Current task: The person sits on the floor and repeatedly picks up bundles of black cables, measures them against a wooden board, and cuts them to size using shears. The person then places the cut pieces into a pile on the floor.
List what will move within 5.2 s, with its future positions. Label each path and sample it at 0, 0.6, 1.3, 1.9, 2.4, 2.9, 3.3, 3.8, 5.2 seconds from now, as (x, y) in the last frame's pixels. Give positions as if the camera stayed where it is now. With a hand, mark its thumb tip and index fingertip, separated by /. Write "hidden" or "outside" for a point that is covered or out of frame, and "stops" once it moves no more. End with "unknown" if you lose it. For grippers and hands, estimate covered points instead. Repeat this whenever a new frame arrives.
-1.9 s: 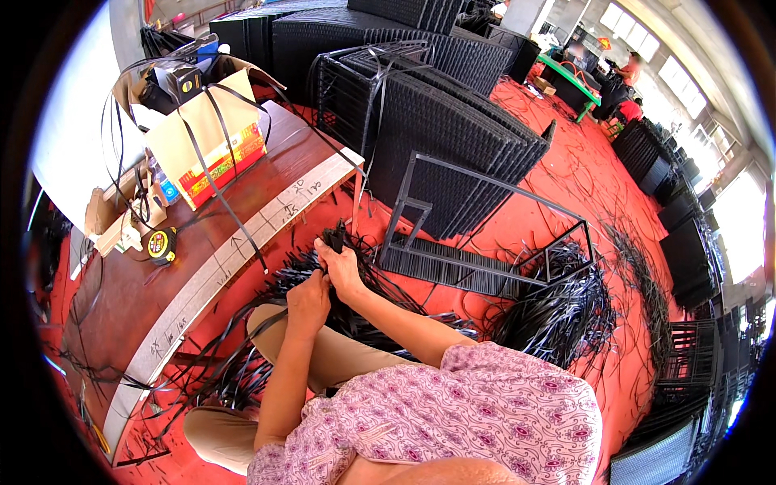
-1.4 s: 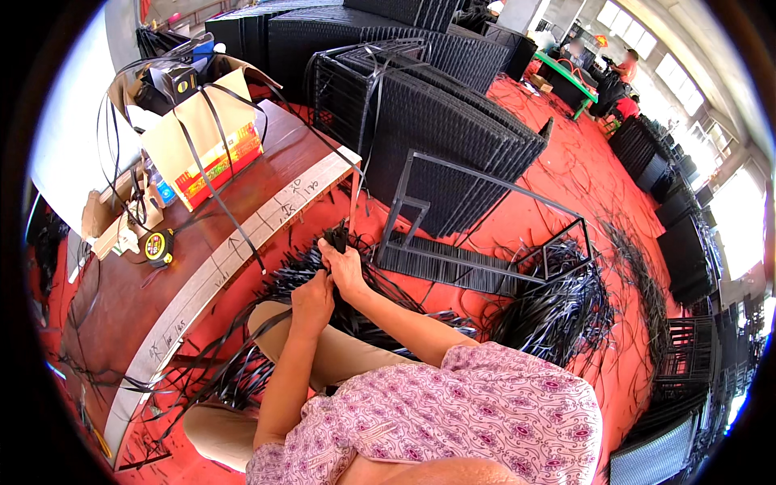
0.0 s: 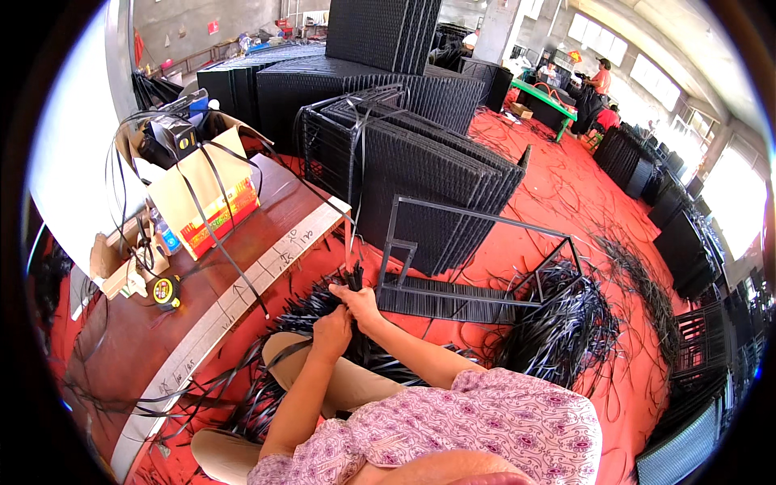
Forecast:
bundle of black plastic strips: (349, 306) (345, 304) (347, 306) (347, 307) (345, 304) (348, 308) (347, 308) (344, 299) (327, 301)
left hand: (350, 312)/(346, 312) (349, 311)/(344, 315) (351, 313)/(346, 316) (349, 311)/(344, 314) (350, 312)/(345, 317) (350, 314)/(345, 319) (350, 311)/(346, 312) (347, 304)/(341, 310) (324, 311)/(316, 313)
right hand: (334, 288)/(339, 293) (338, 280)/(339, 294) (341, 283)/(344, 299) (343, 282)/(345, 296) (342, 283)/(344, 296) (342, 285)/(344, 299) (342, 282)/(343, 293) (344, 279)/(345, 286) (342, 261)/(337, 277)

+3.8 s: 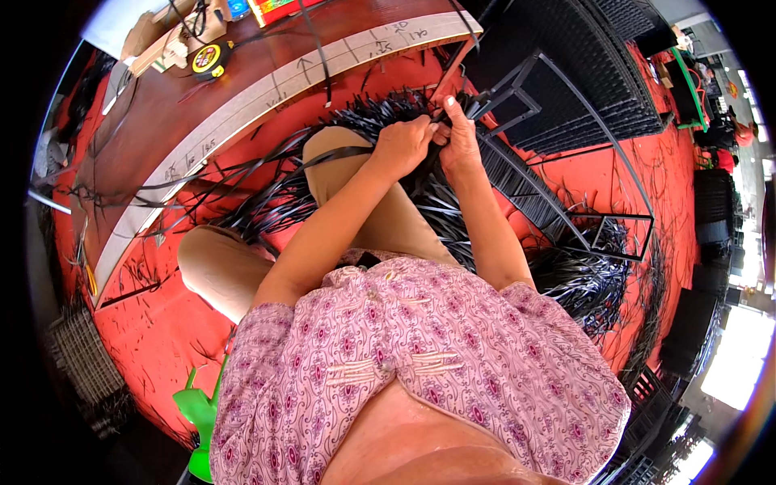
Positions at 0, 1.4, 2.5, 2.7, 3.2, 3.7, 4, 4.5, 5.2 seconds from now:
bundle of black plastic strips: (434, 124) (411, 116) (421, 132) (421, 131) (419, 129) (417, 128) (420, 126) (418, 141) (419, 135)
left hand: (434, 131)/(423, 134) (402, 126)/(391, 125) (408, 139)/(395, 138) (407, 138)/(394, 138) unknown
right hand: (448, 102)/(443, 111) (451, 82)/(435, 96) (459, 89)/(447, 108) (457, 89)/(445, 108) (458, 85)/(443, 104) (458, 84)/(443, 102) (462, 85)/(448, 102) (459, 83)/(446, 104) (455, 81)/(444, 101)

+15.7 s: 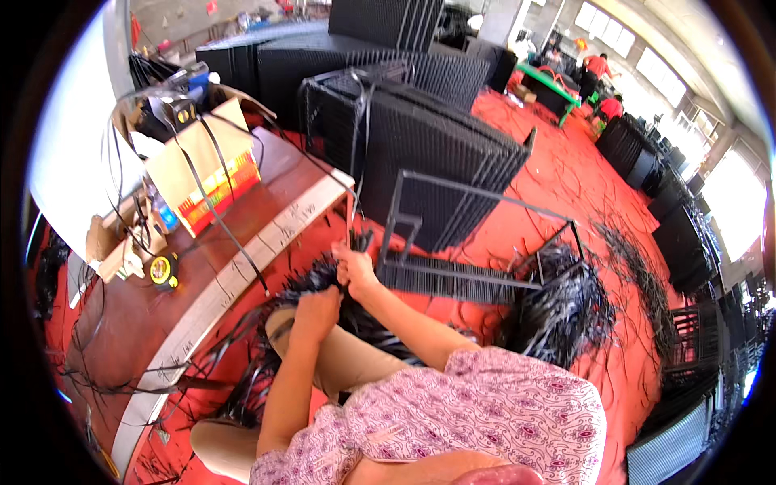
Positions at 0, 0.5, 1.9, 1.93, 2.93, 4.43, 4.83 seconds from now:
right hand: (335, 247)/(333, 244) (338, 246)/(334, 245) (346, 240)/(343, 256) (346, 240)/(343, 256) (346, 240)/(344, 257) (340, 253)/(335, 248) (340, 251)/(334, 248)

